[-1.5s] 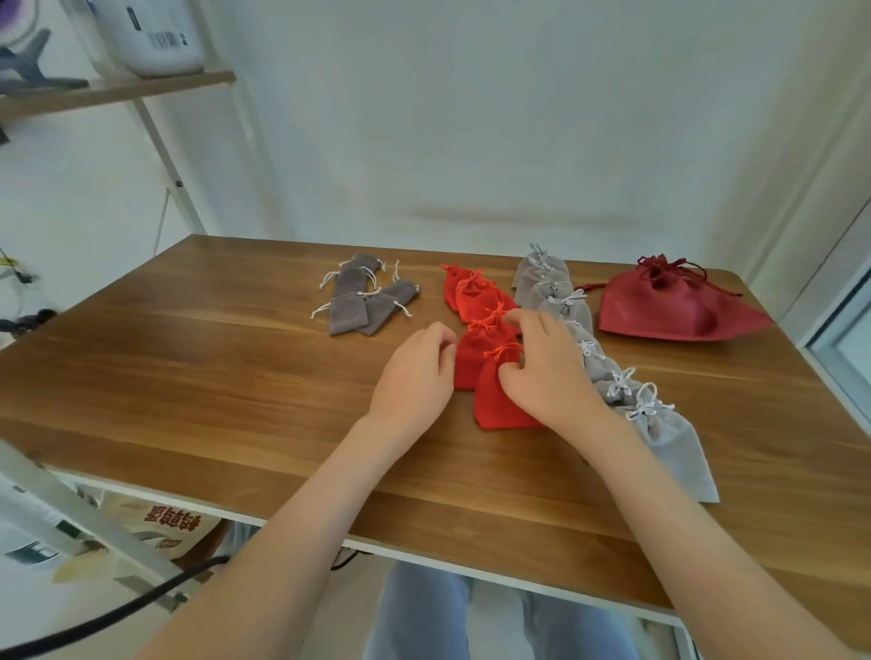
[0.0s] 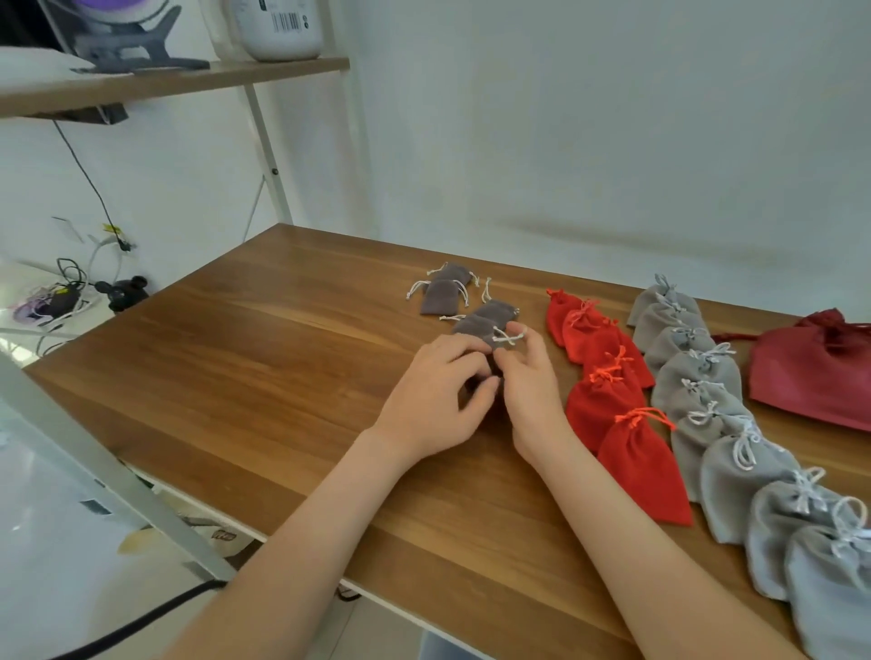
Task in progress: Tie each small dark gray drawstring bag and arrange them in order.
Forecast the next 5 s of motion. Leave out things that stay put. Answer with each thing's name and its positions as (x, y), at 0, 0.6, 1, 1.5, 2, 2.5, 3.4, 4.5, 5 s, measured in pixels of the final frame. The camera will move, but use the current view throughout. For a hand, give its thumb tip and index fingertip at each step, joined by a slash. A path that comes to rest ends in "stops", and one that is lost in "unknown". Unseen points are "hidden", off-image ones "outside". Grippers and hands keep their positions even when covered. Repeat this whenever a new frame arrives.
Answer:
small dark gray drawstring bag: (485, 384) (497, 411) (507, 408) (497, 428) (496, 410) (507, 407) (508, 432) (514, 420) (517, 412)
left hand: (492, 377)/(486, 381) (470, 335)/(482, 353) (453, 338)/(465, 332) (477, 363)/(478, 337) (498, 356)/(495, 357) (503, 359)/(505, 363) (489, 361)/(484, 370) (506, 367)/(510, 365) (507, 364)/(513, 384)
right hand: (496, 347)/(500, 317) (520, 364)/(502, 364) (552, 354)/(551, 326) (499, 367)/(497, 372) (499, 365)/(496, 369) (518, 353)/(508, 358) (510, 367)/(503, 369) (514, 362)/(507, 363) (517, 355)/(508, 360)

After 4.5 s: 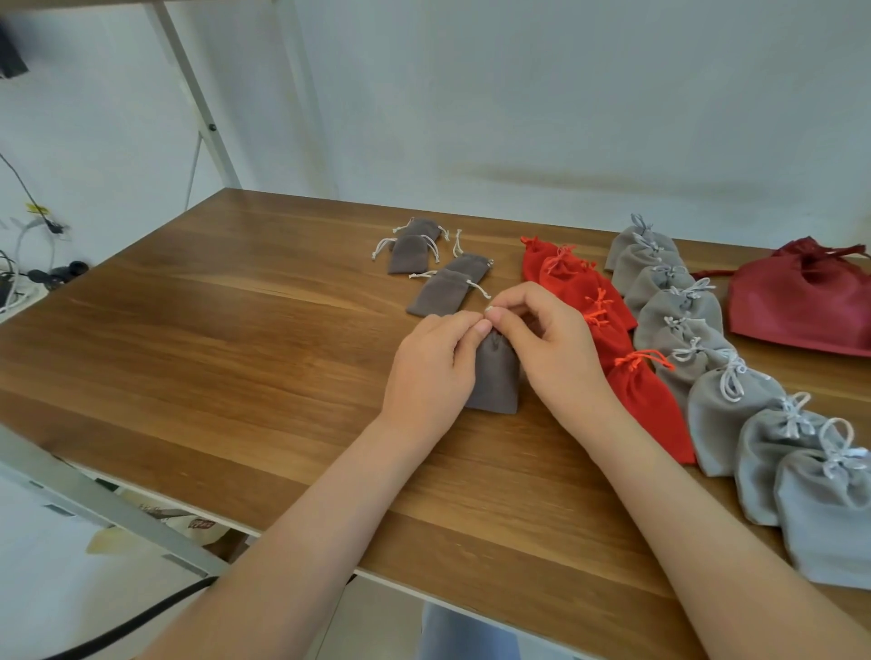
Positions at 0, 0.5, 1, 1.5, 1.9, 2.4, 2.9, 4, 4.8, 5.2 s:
small dark gray drawstring bag: (495, 373) (498, 364) (479, 350) (496, 371) (502, 366) (503, 370) (502, 370) (497, 377) (521, 372) (501, 400)
left hand: (483, 318)/(488, 317) (484, 314)/(492, 336) (465, 298)/(487, 292) (478, 316)/(470, 271) (479, 315)/(490, 315) (484, 321)/(499, 316) (483, 317)/(489, 316) (486, 319)/(492, 319) (495, 337)/(503, 335) (481, 359)/(486, 355)
right hand: (491, 312)/(484, 313) (494, 304)/(485, 310) (475, 317)/(487, 340) (521, 293)/(517, 330) (500, 323)/(484, 319) (495, 322)/(495, 307) (501, 317)/(482, 312) (492, 329)/(480, 332) (503, 330)/(486, 345) (493, 345)/(487, 356)

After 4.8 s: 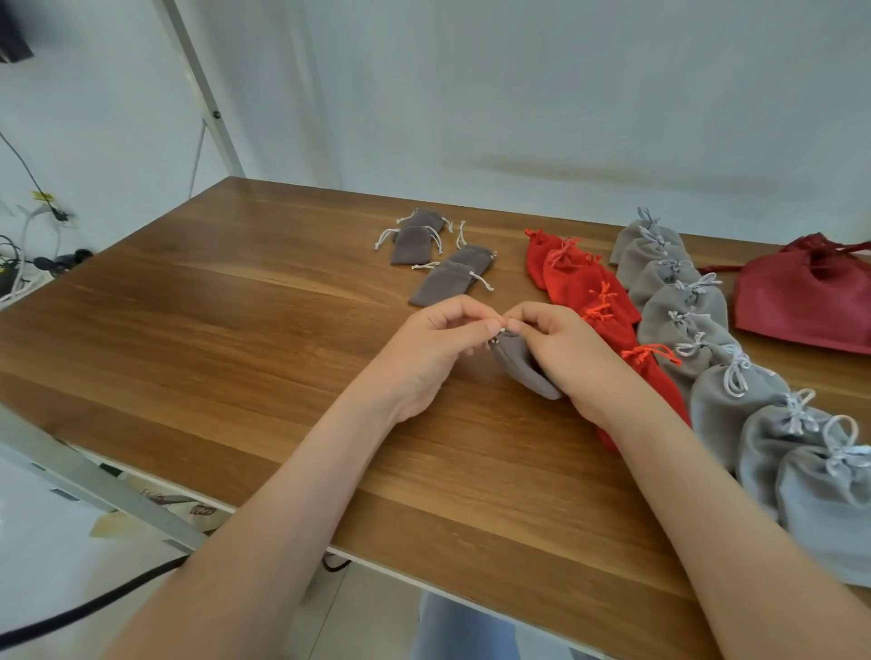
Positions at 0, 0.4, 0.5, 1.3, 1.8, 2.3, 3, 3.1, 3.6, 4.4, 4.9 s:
small dark gray drawstring bag: (523, 365) (502, 392) (502, 390) (501, 372) (497, 366) (500, 361) (491, 332) (494, 323) (481, 323) hidden hidden
small dark gray drawstring bag: (441, 284) (441, 284) (441, 284) (441, 284) (441, 284) (441, 284) (441, 284) (441, 284) (452, 279) (506, 349) (505, 335)
left hand: (497, 328)/(505, 327) (483, 351)/(487, 346) (483, 345)/(487, 338) (486, 317)/(479, 329) (486, 308)/(478, 293) (477, 300)/(468, 314) (471, 290)/(473, 302) (475, 284)/(480, 291) (444, 281)/(434, 298) (498, 299)/(505, 291) (476, 277)/(468, 307)
right hand: (505, 322)/(487, 337) (495, 337)/(489, 348) (495, 335)/(489, 344) (498, 321)/(485, 328) (497, 309)/(492, 325) (493, 301)/(479, 321) (489, 338)/(479, 316) (492, 340)/(484, 319) (488, 350)/(472, 325) (508, 293)/(491, 290) (519, 281)/(505, 285)

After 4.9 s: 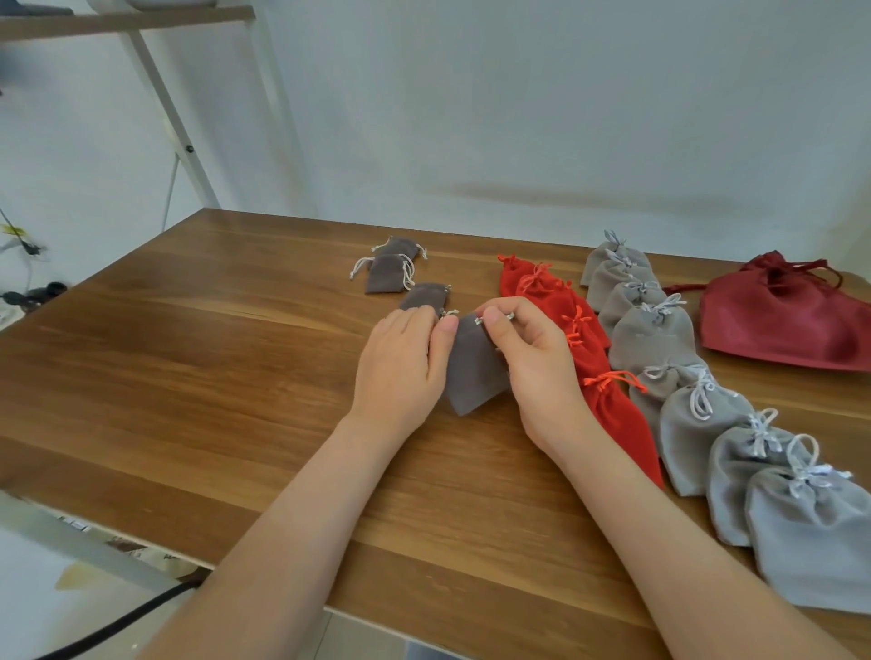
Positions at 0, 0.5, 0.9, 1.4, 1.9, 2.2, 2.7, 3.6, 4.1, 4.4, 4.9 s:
small dark gray drawstring bag: (475, 366) (449, 365) (483, 381) (459, 400) (467, 375) (474, 375) (468, 380) (452, 358) (453, 374) (478, 366) (466, 376)
left hand: (444, 309)/(438, 339) (409, 300)/(404, 296) (432, 308)/(436, 314) (453, 317)/(453, 309) (453, 322)/(457, 321) (472, 327)/(475, 329) (468, 334)/(482, 321) (454, 308)/(468, 301) (450, 310)/(468, 306) (451, 317)/(466, 310) (455, 315)/(450, 299)
right hand: (487, 311)/(474, 316) (499, 309)/(492, 277) (506, 299)/(493, 300) (454, 343)/(451, 350) (474, 322)/(467, 328) (479, 317)/(473, 317) (480, 320)/(466, 325) (466, 334)/(457, 327) (479, 334)/(477, 352) (498, 307)/(493, 339) (476, 333)/(466, 339)

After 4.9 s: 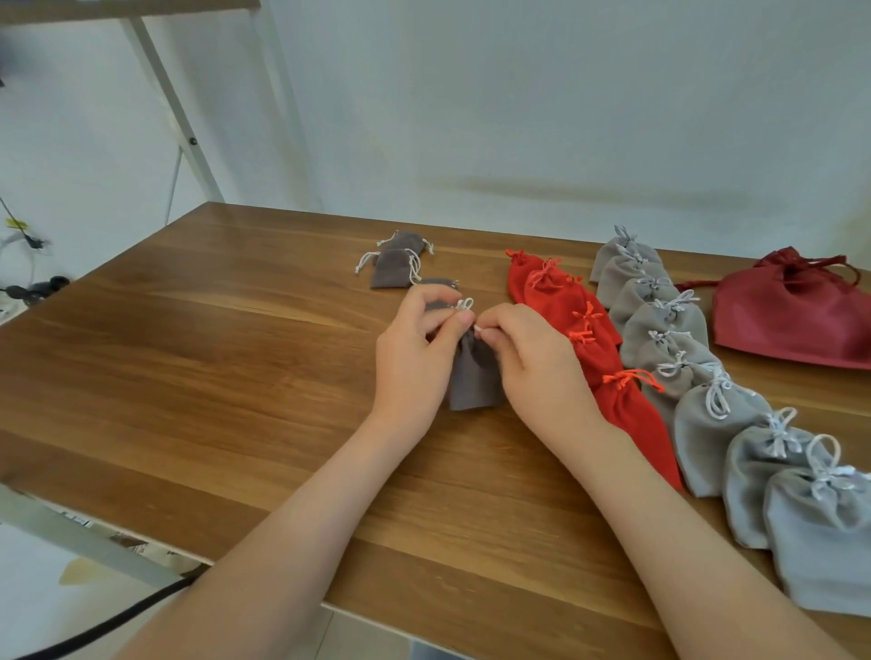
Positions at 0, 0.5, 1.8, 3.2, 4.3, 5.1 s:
small dark gray drawstring bag: (475, 373) (480, 379) (490, 370) (480, 380) (502, 381) (508, 376)
left hand: (465, 310)/(459, 294) (466, 311)/(463, 294) (474, 315)/(486, 319) (470, 311)/(484, 314) (482, 322)/(496, 314) (476, 318)/(496, 315)
right hand: (486, 329)/(475, 335) (501, 311)/(494, 336) (490, 321)/(483, 311) (477, 324)/(478, 314) (499, 322)/(491, 326) (502, 317)/(492, 321)

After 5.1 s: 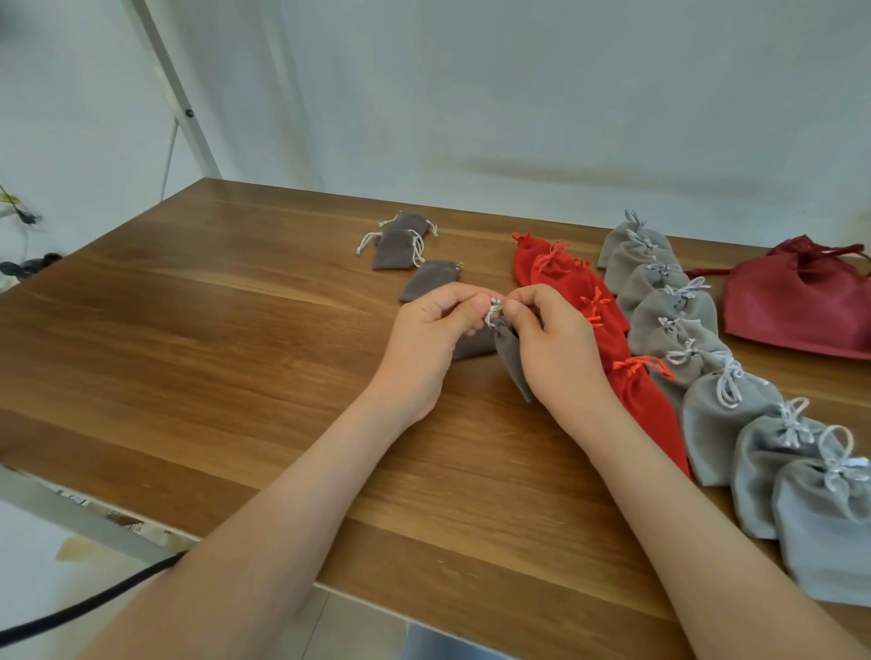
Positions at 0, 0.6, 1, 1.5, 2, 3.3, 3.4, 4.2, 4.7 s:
small dark gray drawstring bag: (513, 361) (496, 360) (483, 367) (469, 379) (484, 371) (479, 364) (480, 365) (483, 376) (490, 372)
left hand: (482, 301)/(503, 297) (479, 296)/(489, 291) (474, 296)/(484, 291) (477, 297)/(479, 298) (483, 304)/(493, 312) (478, 298)/(494, 293) (477, 298)/(495, 291) (491, 310)/(495, 295) (487, 305)/(488, 295)
right hand: (509, 300)/(498, 304) (496, 296)/(490, 298) (485, 311)/(485, 318) (482, 308)/(482, 310) (499, 300)/(491, 302) (507, 298)/(511, 341) (515, 302)/(513, 339) (510, 324)/(499, 344) (517, 306)/(509, 333)

